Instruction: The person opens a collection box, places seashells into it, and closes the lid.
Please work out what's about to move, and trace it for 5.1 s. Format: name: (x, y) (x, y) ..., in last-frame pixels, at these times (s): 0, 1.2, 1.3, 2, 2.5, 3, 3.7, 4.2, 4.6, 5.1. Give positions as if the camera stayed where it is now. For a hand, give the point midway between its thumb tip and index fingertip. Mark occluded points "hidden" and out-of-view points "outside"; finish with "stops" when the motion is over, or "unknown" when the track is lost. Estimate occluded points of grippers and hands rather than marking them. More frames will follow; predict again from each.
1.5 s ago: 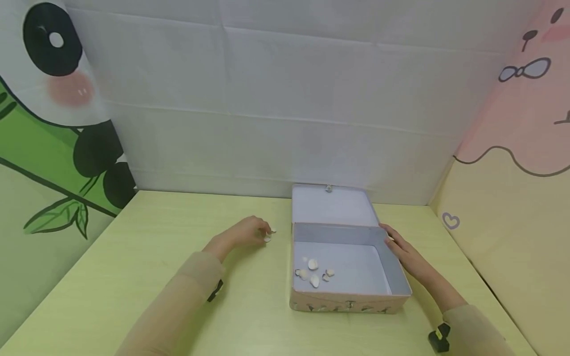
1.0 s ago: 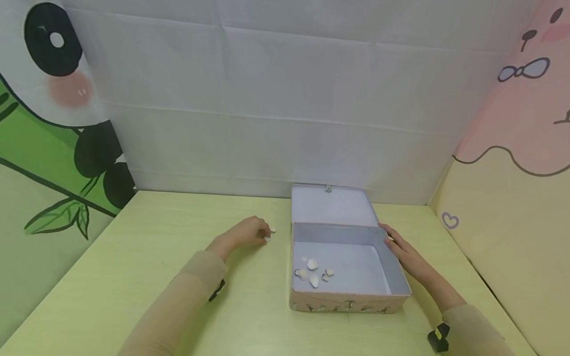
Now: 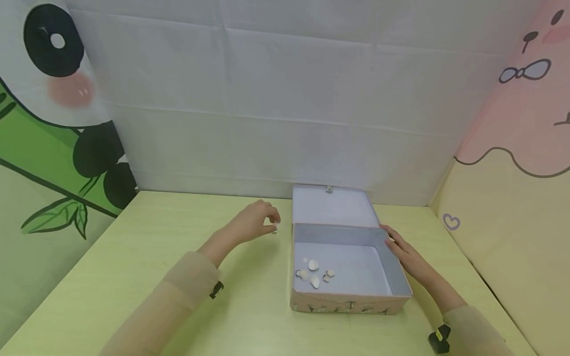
left hand: (270, 226) (313, 245) (313, 244) (292, 221) (277, 215) (270, 222) (269, 230) (268, 234) (266, 233) (266, 228)

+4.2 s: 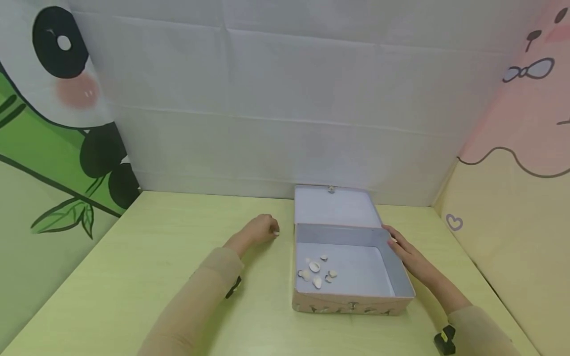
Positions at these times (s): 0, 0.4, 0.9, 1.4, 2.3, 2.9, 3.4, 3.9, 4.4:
small white seashell: (276, 232) (274, 233) (272, 227) (277, 223) (305, 240) (312, 246) (317, 252) stops
left hand: (269, 234) (268, 233) (267, 228) (272, 224) (298, 241) (298, 237) (288, 217) (283, 208) (285, 204)

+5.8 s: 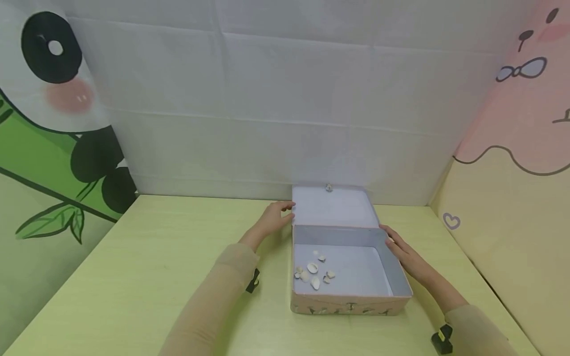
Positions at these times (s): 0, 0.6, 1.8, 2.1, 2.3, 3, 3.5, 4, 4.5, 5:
pink tin box with hinged lid: (346, 261) (348, 260) (351, 257) (351, 256) (349, 254) (346, 248) (345, 249) (339, 267) (340, 270) (335, 266)
left hand: (287, 209) (288, 206) (288, 188) (289, 186) (291, 181) (293, 180) (290, 192) (283, 211) (284, 227) (281, 239)
right hand: (375, 233) (377, 233) (377, 238) (377, 241) (375, 238) (377, 228) (394, 207) (392, 223) (392, 235) (384, 250)

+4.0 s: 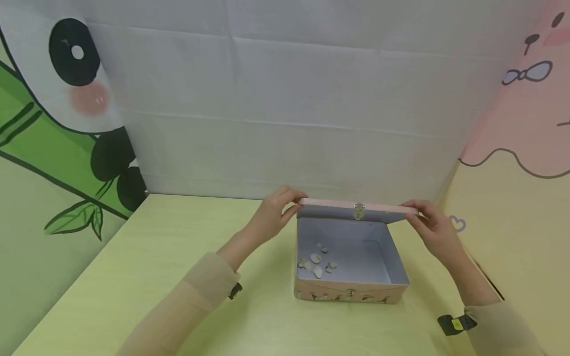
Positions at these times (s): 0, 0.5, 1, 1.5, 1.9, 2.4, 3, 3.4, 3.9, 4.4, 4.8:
pink tin box with hinged lid: (350, 251) (351, 254) (346, 251) (344, 246) (343, 244) stops
left hand: (297, 203) (299, 217) (296, 228) (294, 235) (294, 242) (293, 248) (293, 250) stops
right hand: (396, 211) (396, 221) (389, 235) (383, 243) (380, 250) (378, 257) (378, 258) (378, 258) (377, 261) (375, 261) (344, 259)

